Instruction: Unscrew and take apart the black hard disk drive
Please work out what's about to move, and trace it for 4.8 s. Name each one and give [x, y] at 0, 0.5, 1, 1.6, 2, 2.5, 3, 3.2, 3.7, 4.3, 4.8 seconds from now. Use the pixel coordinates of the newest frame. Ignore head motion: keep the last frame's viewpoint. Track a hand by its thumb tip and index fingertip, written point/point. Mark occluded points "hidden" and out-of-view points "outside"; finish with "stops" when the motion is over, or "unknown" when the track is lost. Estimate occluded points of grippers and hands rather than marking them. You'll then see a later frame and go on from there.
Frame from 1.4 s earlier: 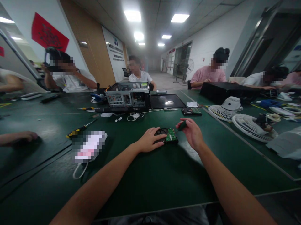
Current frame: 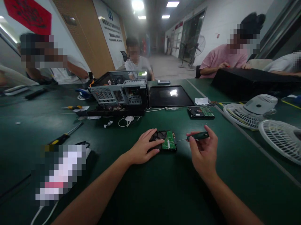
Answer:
black hard disk drive with green circuit board: [164, 141] [164, 140] [164, 143] [164, 142] [163, 144] [162, 143] [162, 144] [163, 144] [165, 144] [162, 157] [165, 160]
dark green-handled screwdriver: [194, 137] [196, 142] [222, 148] [206, 148] [194, 148] [179, 148] [181, 148] [188, 148] [186, 148] [191, 149] [184, 143]
left hand: [158, 151]/[164, 141] [158, 151]/[163, 141] [161, 146]/[161, 129] [163, 137]/[163, 128] [162, 153]/[163, 138] [162, 153]/[162, 135] [160, 155]/[162, 137] [160, 155]/[162, 138] [162, 153]/[161, 135] [161, 138]/[162, 132] [162, 144]/[162, 140]
right hand: [191, 139]/[205, 125] [192, 136]/[198, 126] [215, 134]/[217, 134] [213, 127]/[214, 126] [193, 131]/[193, 131] [173, 148]/[173, 149] [172, 149]/[173, 149] [178, 144]/[177, 143] [187, 138]/[187, 133] [190, 134]/[190, 135] [187, 140]/[190, 132]

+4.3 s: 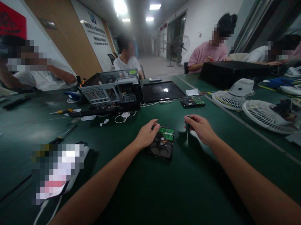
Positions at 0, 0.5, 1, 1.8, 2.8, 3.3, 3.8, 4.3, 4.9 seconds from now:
dark green-handled screwdriver: [188, 130] [180, 123] [180, 122] [178, 122] stops
left hand: [159, 125]/[159, 121] [161, 131]/[160, 128] [159, 131]/[160, 128] [157, 132]/[159, 127] [158, 133]/[160, 128] [158, 133]/[160, 128] [158, 133]/[159, 128] [159, 132]/[160, 128] [158, 130]/[159, 126]
right hand: [185, 117]/[185, 118] [183, 119]/[184, 112] [183, 120]/[184, 113] [179, 125]/[181, 109] [178, 126]/[181, 112] [178, 125]/[181, 114] stops

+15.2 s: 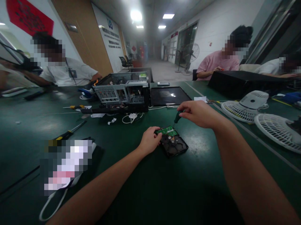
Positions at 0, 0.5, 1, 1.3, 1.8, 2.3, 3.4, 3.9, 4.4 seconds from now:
right hand: [181, 114]/[177, 111] [181, 115]/[182, 116] [179, 116]/[177, 115] [181, 117]/[178, 115] [177, 116]/[179, 115] [179, 115]/[174, 113] [181, 115]/[175, 113] [178, 115]/[180, 114] [179, 113]/[177, 113]

